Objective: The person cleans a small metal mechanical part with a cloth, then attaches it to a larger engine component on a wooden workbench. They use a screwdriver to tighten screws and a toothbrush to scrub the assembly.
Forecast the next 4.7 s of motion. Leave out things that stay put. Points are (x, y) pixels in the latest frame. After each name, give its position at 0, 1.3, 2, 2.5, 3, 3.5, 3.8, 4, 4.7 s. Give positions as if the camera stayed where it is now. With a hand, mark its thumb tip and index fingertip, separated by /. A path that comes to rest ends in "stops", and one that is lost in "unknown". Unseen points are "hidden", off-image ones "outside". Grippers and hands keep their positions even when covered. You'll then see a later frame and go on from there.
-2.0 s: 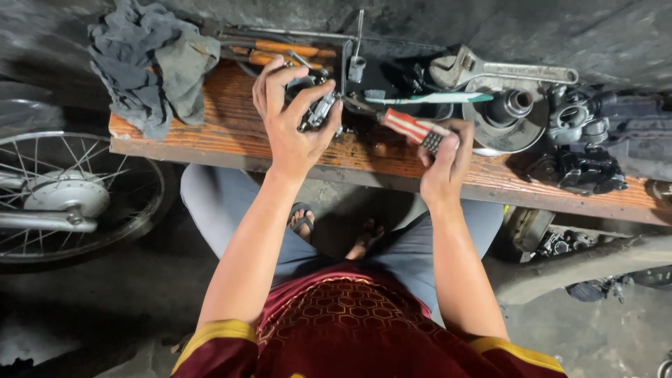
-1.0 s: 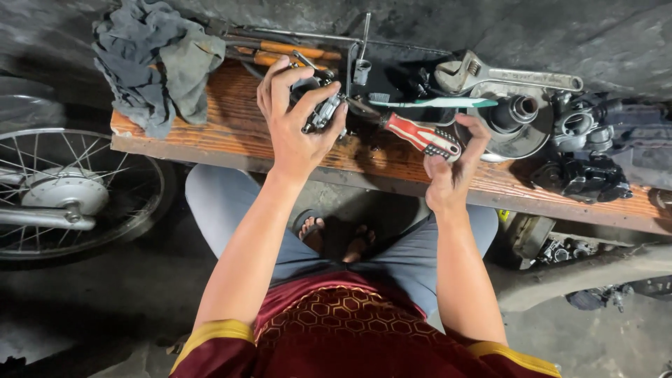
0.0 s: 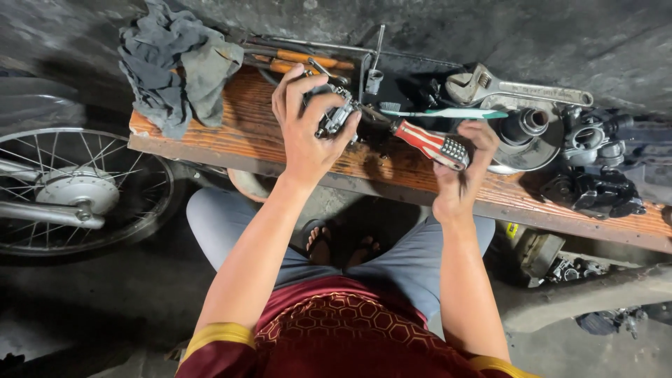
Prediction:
left hand: (360, 113)/(343, 105) (358, 111)/(331, 86) stops
right hand: (437, 165)/(459, 129) (443, 168)/(469, 129) (465, 155)/(456, 146) (464, 152)/(459, 123) (459, 149)/(484, 115) (456, 163)/(456, 127) (451, 160)/(472, 123) (470, 155)/(450, 150) (464, 152)/(446, 134)

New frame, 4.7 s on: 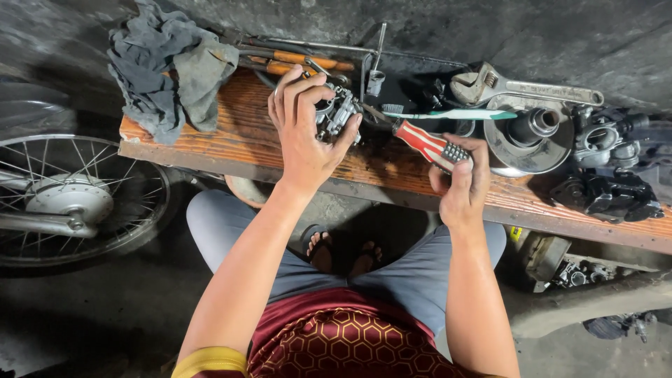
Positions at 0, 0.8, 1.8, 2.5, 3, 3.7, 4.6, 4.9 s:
silver carburetor body: (335, 112) (333, 112) (336, 119) (349, 119) (347, 128) (343, 131) (346, 139) (344, 142)
left hand: (358, 116)/(332, 94) (359, 116)/(331, 95) (359, 120)/(333, 99) (366, 120)/(340, 99) (368, 120)/(341, 99) (365, 119)/(340, 97) (368, 124)/(341, 104) (367, 124)/(341, 105)
right hand: (466, 159)/(448, 141) (451, 160)/(458, 142) (447, 172)/(463, 141) (461, 164)/(478, 135) (453, 167)/(470, 133) (461, 161)/(471, 134) (457, 168)/(470, 143) (453, 165)/(465, 141)

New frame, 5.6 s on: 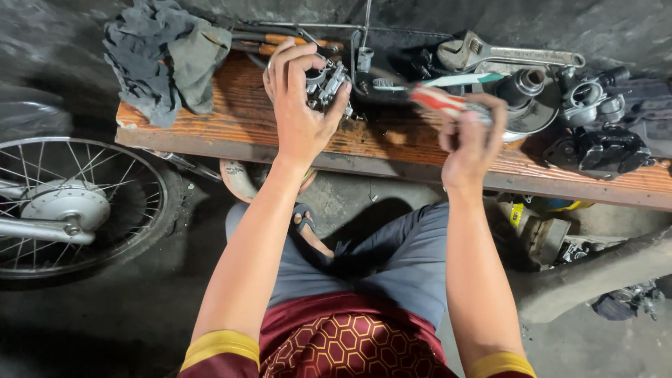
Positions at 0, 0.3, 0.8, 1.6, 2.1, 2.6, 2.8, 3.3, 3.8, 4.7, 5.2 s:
screwdriver with stars-and-stripes handle: (433, 99) (481, 128) (461, 134) (468, 129) (473, 132) (461, 130) (462, 129) (444, 134) stops
small cylindrical metal part: (364, 59) (364, 59) (364, 59) (364, 59) (387, 51) (415, 41) (417, 40) (420, 56) (412, 57) stops
left hand: (350, 87)/(323, 68) (350, 83)/(323, 66) (350, 86)/(324, 67) (361, 47)/(360, 22) (371, 34)/(367, 28) (418, 50)/(405, 39) (418, 53)/(408, 37) (416, 76)/(427, 36) (419, 69)/(419, 35) (413, 74)/(406, 42) (412, 70)/(403, 44)
right hand: (467, 114)/(470, 99) (522, 139)/(522, 129) (504, 137)/(504, 131) (500, 131)/(504, 125) (489, 135)/(496, 125) (473, 135)/(484, 114) (472, 138)/(479, 120) (456, 89)/(453, 76) (463, 85)/(464, 85) (454, 105)/(454, 81) (461, 105)/(458, 85)

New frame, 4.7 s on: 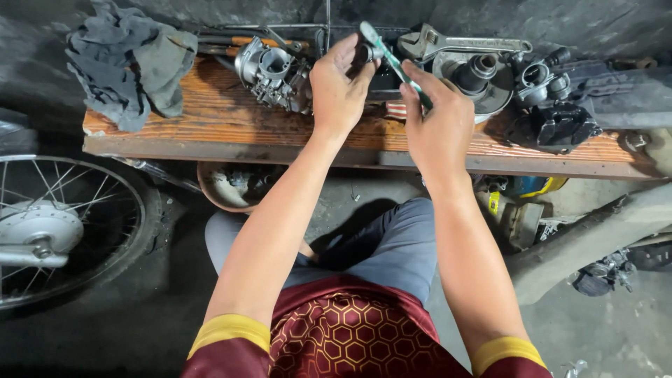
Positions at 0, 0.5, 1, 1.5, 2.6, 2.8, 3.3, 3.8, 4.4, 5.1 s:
green and white toothbrush: (396, 64) (401, 70) (405, 68) (404, 70) (399, 69) (397, 65) (407, 67) (399, 72) (413, 62) (412, 67)
right hand: (408, 88)/(405, 66) (415, 89)/(410, 70) (417, 91)/(416, 66) (421, 88)/(418, 71) (414, 92)/(412, 71) (412, 88)/(410, 68) (422, 89)/(420, 73) (412, 93)/(414, 76) (425, 83)/(425, 67) (421, 92)/(424, 74)

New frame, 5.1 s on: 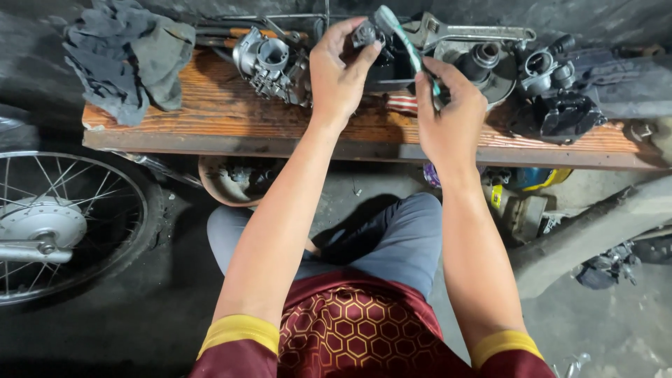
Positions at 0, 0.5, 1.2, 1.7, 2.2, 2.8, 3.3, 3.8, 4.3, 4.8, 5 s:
green and white toothbrush: (414, 56) (405, 62) (414, 60) (429, 54) (402, 62) (403, 59) (408, 56) (414, 57) (406, 68) (409, 67) (409, 58)
left hand: (376, 50)/(367, 23) (371, 51)/(360, 29) (375, 52)/(361, 26) (372, 48)/(360, 23) (370, 47)/(358, 23) (375, 49)/(363, 28) (375, 46)/(366, 24) (382, 65)/(356, 23) (379, 64)/(355, 22) stops
right hand: (423, 81)/(427, 63) (418, 87)/(421, 70) (428, 81)/(431, 66) (436, 77)/(440, 57) (416, 73)/(418, 63) (416, 85)/(417, 71) (420, 82)/(422, 66) (425, 77)/(426, 62) (423, 92)/(424, 76) (422, 91)/(426, 77) (421, 82)/(423, 67)

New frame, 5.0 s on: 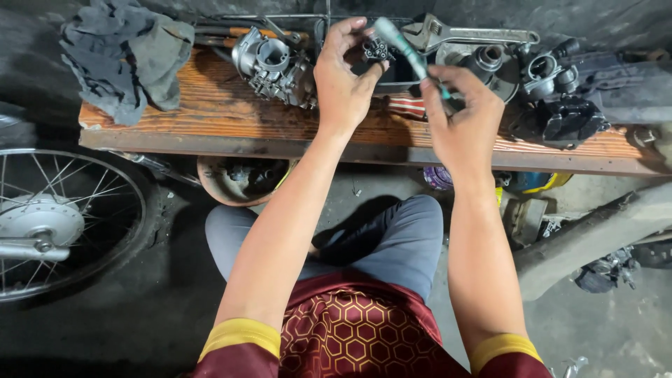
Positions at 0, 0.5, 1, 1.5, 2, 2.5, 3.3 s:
green and white toothbrush: (416, 61) (408, 67) (414, 67) (415, 71) (430, 68) stops
left hand: (382, 70)/(362, 23) (381, 70)/(362, 23) (382, 68)/(363, 24) (382, 67)/(364, 24) (386, 61)/(374, 29) (393, 60)/(376, 25) (392, 65)/(377, 28)
right hand: (427, 86)/(430, 71) (421, 90)/(423, 77) (429, 88)/(430, 77) (429, 94)/(432, 79) (440, 89)/(447, 75) (437, 83)/(436, 73) (438, 85)/(442, 69)

